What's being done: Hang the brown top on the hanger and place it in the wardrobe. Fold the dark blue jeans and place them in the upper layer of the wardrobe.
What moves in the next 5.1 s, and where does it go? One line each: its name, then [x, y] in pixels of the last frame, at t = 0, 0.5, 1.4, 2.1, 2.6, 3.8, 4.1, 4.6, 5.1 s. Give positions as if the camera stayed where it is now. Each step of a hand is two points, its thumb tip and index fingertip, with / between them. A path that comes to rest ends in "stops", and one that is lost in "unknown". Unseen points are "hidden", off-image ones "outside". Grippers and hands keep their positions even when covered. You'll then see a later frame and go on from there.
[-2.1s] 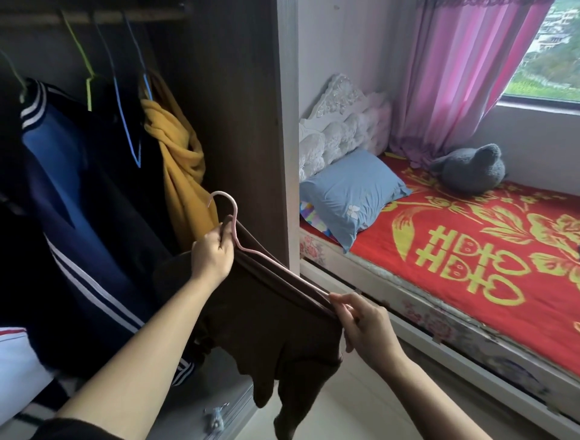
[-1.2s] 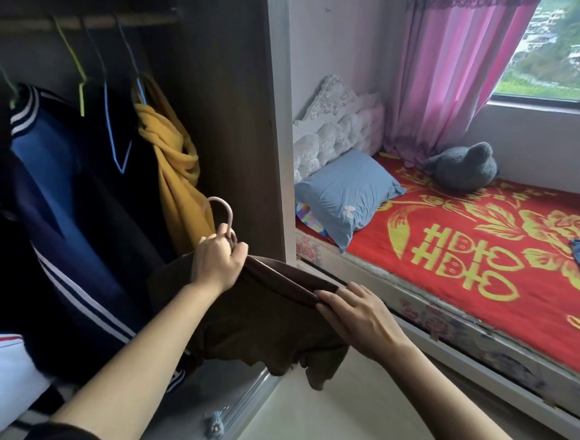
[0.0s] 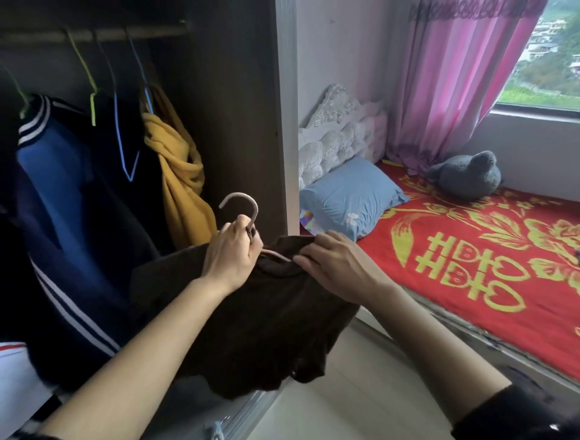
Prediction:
brown long-sleeved top: [263, 318] [293, 312] [294, 311] [266, 216] [216, 160] [206, 176] [206, 176] [206, 176] hidden
pink clothes hanger: [253, 241] [299, 247] [235, 210] [200, 112] [180, 63] [136, 73] hidden hidden hidden
left hand: [257, 232]/[250, 232] [246, 243]/[244, 245] [216, 227]/[209, 231] [177, 162]/[157, 126] [132, 78]/[89, 37] [169, 202]/[142, 174] [248, 297]/[234, 264] [477, 354]/[479, 310] outside
right hand: [299, 254]/[301, 251] [325, 247]/[326, 247] [276, 224]/[273, 240] [231, 126]/[230, 138] [184, 72]/[179, 76] [230, 210]/[247, 183] [298, 293]/[324, 264] [548, 402]/outside outside

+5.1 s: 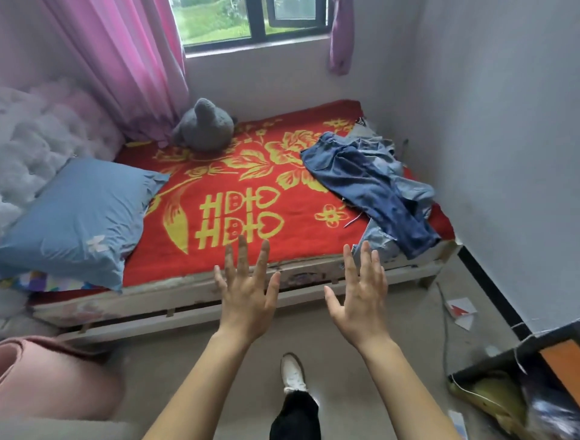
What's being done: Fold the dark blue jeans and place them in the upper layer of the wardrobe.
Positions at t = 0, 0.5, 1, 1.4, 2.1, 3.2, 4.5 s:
dark blue jeans: [367, 189] [367, 189] [367, 189] [367, 189] [340, 193] [298, 226] [306, 224]
left hand: [277, 276]/[265, 241] [304, 156]/[293, 137] [331, 152]/[319, 142] [325, 184]/[318, 179] [311, 184]/[312, 193] [240, 234]/[225, 237] [244, 212]/[241, 205]
right hand: [326, 291]/[351, 246] [350, 170]/[363, 144] [363, 155]/[369, 142] [352, 179]/[354, 168] [320, 213]/[322, 221] [285, 182]/[288, 176] [302, 189]/[298, 183]

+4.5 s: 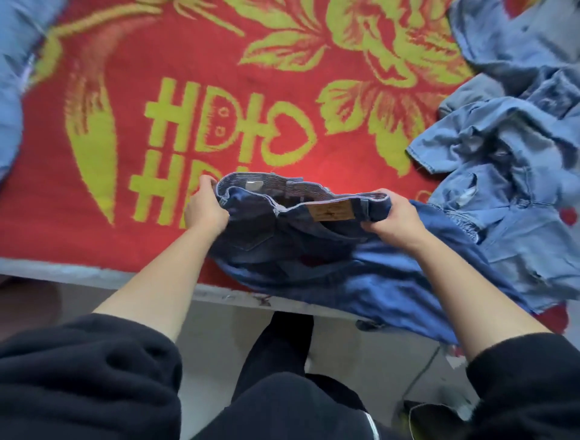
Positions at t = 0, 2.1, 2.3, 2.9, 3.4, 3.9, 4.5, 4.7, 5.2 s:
dark blue jeans: [335, 259] hidden hidden [292, 181] [290, 199] [286, 218] [287, 218] [284, 213] [260, 184]

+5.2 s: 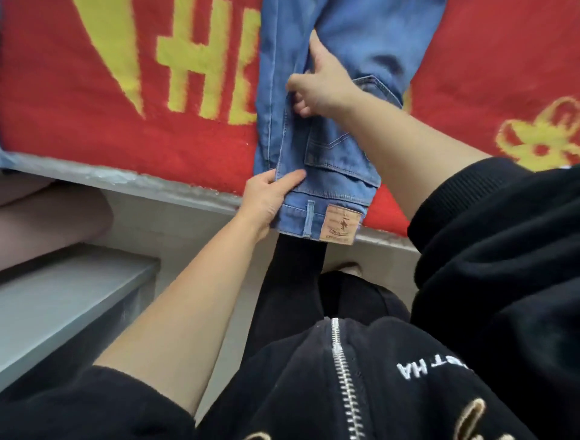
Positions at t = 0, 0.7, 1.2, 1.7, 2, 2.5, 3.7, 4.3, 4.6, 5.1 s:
dark blue jeans: [349, 54] [315, 97] [340, 149] [347, 111] [354, 74] [339, 31] outside outside outside [337, 20]
left hand: [304, 171]/[305, 176] [271, 177]/[250, 176] [292, 237]/[287, 249] [297, 152]/[282, 140] [325, 48]/[309, 50] [317, 3]/outside outside outside outside outside
right hand: [295, 89]/[303, 37] [335, 111]/[389, 99] [366, 209]/[366, 216] [395, 120]/[414, 97] outside outside outside outside outside outside

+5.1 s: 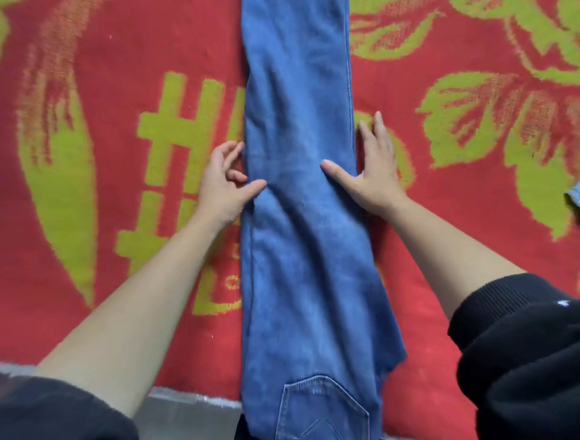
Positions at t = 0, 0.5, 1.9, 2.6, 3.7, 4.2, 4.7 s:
dark blue jeans: [306, 218] [307, 252] outside [302, 319] outside [317, 348] [317, 332]
left hand: [264, 188]/[239, 155] [261, 329]/[248, 349] outside [256, 407]/[276, 354] [230, 436]/[222, 395] outside/[253, 375] [263, 433]/[280, 366]
right hand: [328, 163]/[363, 126] [363, 289]/[379, 265] outside [359, 411]/[331, 367] [390, 419]/[377, 384] outside/[348, 385] [369, 425]/[344, 368]

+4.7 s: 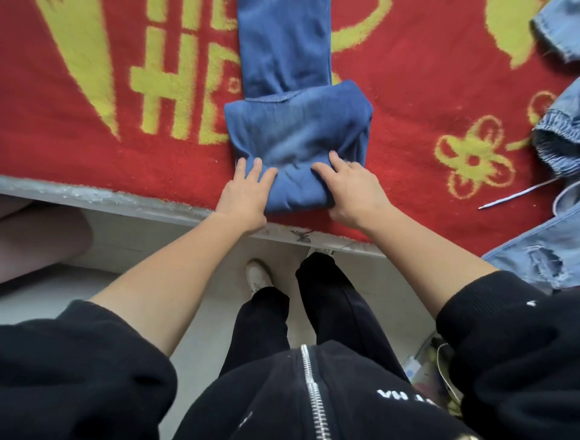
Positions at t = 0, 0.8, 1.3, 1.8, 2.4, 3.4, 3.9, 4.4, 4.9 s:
dark blue jeans: [297, 136] [297, 75] [300, 91] [296, 109] [254, 214] hidden hidden hidden hidden
left hand: [256, 216]/[269, 172] [247, 44]/[227, 9] [279, 64]/[271, 31] [262, 77]/[265, 66] [226, 269]/[225, 237] unknown
right hand: [336, 207]/[319, 167] [353, 42]/[365, 11] [308, 56]/[312, 29] [320, 75]/[325, 56] [307, 228]/[288, 205] unknown

